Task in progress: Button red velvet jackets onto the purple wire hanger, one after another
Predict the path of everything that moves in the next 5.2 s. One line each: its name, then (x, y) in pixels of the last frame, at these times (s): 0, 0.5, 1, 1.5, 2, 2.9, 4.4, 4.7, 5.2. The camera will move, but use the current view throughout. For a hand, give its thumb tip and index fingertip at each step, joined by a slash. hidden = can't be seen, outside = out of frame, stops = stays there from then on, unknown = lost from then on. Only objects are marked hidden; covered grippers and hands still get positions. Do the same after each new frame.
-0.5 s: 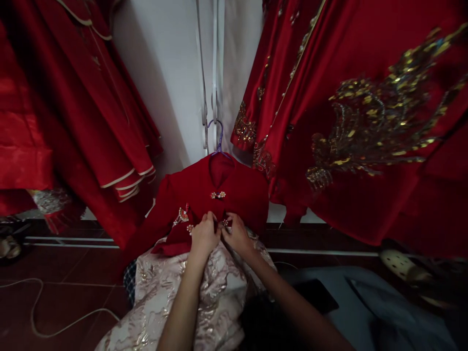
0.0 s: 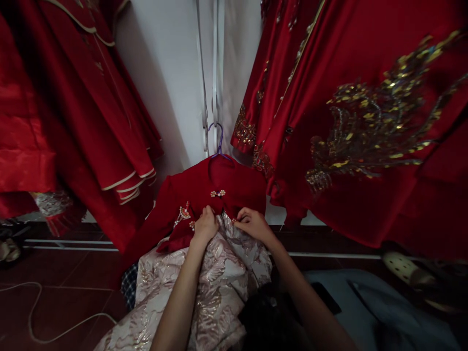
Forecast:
red velvet jacket: (211, 198) (211, 203) (210, 199) (209, 201) (209, 202) (211, 201) (212, 207) stops
right hand: (233, 224)/(238, 221) (219, 216)/(225, 213) (199, 210)/(199, 206) (195, 209)/(195, 205) (197, 209)/(195, 207) (226, 240)/(224, 239) (238, 212)/(234, 214) (239, 212)/(232, 213) (239, 215)/(237, 211)

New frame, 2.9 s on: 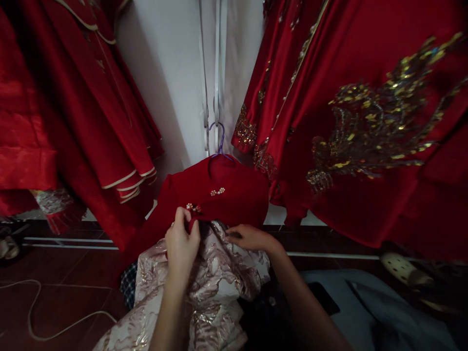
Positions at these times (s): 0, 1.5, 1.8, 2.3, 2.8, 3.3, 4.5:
left hand: (196, 225)/(193, 224) (212, 241)/(214, 250) (225, 221)/(231, 227) (226, 226)/(226, 235) (215, 228)/(215, 223) (210, 237)/(208, 228) (208, 237)/(205, 230)
right hand: (227, 238)/(225, 237) (239, 211)/(234, 213) (240, 211)/(233, 212) (240, 214)/(238, 210) (219, 227)/(219, 221) (223, 222)/(221, 218) (210, 230)/(208, 225)

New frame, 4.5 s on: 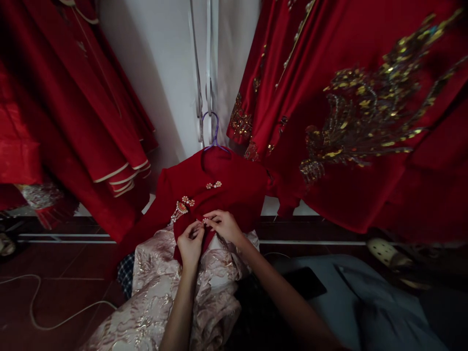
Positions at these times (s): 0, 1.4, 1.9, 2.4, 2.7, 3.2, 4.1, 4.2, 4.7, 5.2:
left hand: (203, 228)/(200, 222) (205, 229)/(203, 224) (205, 228)/(204, 224) (207, 229)/(204, 226) (208, 229)/(204, 228) (189, 213)/(194, 210) (192, 209)/(192, 205) (192, 209)/(192, 205) (215, 190)/(214, 186) (217, 190)/(216, 189)
right hand: (205, 221)/(203, 217) (208, 227)/(209, 223) (210, 225)/(209, 223) (210, 226)/(210, 224) (211, 228)/(211, 224) (215, 231)/(214, 229) (217, 240)/(215, 234) (218, 239)/(215, 234) (224, 242)/(220, 238) (222, 230)/(219, 231)

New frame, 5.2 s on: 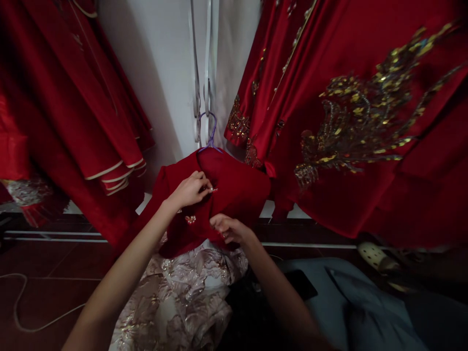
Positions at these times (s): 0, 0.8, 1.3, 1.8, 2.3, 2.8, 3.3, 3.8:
red velvet jacket: (208, 202) (204, 203) (204, 205) (197, 197) (159, 208) (149, 238) stops
pink brocade dress: (186, 292) (186, 292) (186, 292) (186, 292) (186, 292) (198, 273) (197, 274) (195, 287)
left hand: (212, 191)/(211, 190) (208, 189)/(210, 188) (201, 181)/(202, 173) (168, 166)/(170, 163) (153, 181)/(154, 183) (172, 171)/(175, 167) (151, 187)/(151, 191) (212, 189)/(212, 189)
right hand: (215, 231)/(213, 232) (197, 234)/(193, 235) (216, 178)/(209, 178) (228, 171)/(238, 170) (253, 174)/(252, 182) (255, 170)/(252, 173) (269, 188)/(268, 191) (245, 195)/(243, 196)

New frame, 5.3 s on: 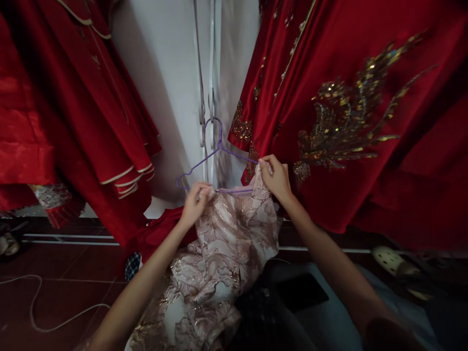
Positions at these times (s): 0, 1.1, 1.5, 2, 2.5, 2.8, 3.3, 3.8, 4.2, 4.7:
red velvet jacket: (161, 234) (161, 234) (161, 234) (163, 232) (174, 206) (171, 210) (164, 210) (188, 191) (194, 186) (190, 186)
pink brocade dress: (214, 258) (208, 259) (208, 261) (209, 261) (208, 268) (209, 265) (198, 266) stops
left hand: (207, 191)/(210, 192) (168, 190)/(168, 190) (179, 176)/(181, 174) (163, 213)/(162, 214) (200, 153)/(195, 156) (192, 168)/(190, 168) (185, 165)/(190, 165) (189, 169)/(182, 173) stops
right hand: (260, 162)/(259, 164) (262, 159)/(262, 162) (259, 165)/(260, 167) (257, 166)/(259, 170) (253, 177)/(253, 181) (243, 168)/(252, 176) (217, 191)/(211, 193) (246, 165)/(242, 159) (286, 181)/(282, 173) (281, 165)/(284, 167)

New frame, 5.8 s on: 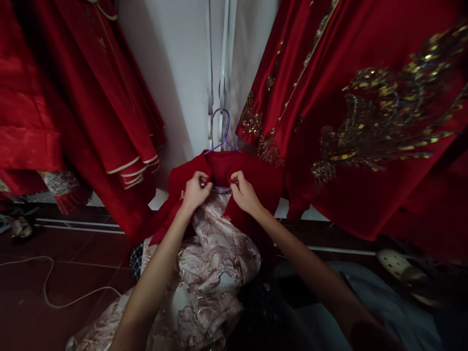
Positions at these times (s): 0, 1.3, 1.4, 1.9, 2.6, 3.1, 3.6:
left hand: (209, 187)/(208, 181) (225, 197)/(226, 194) (224, 197)/(226, 194) (220, 213)/(226, 193) (227, 219)/(225, 217) (211, 216)/(212, 212) (202, 208)/(197, 201)
right hand: (232, 185)/(231, 182) (231, 194)/(228, 188) (231, 195)/(228, 187) (225, 211)/(233, 183) (269, 197)/(266, 199) (220, 201)/(212, 194) (207, 203)/(202, 199)

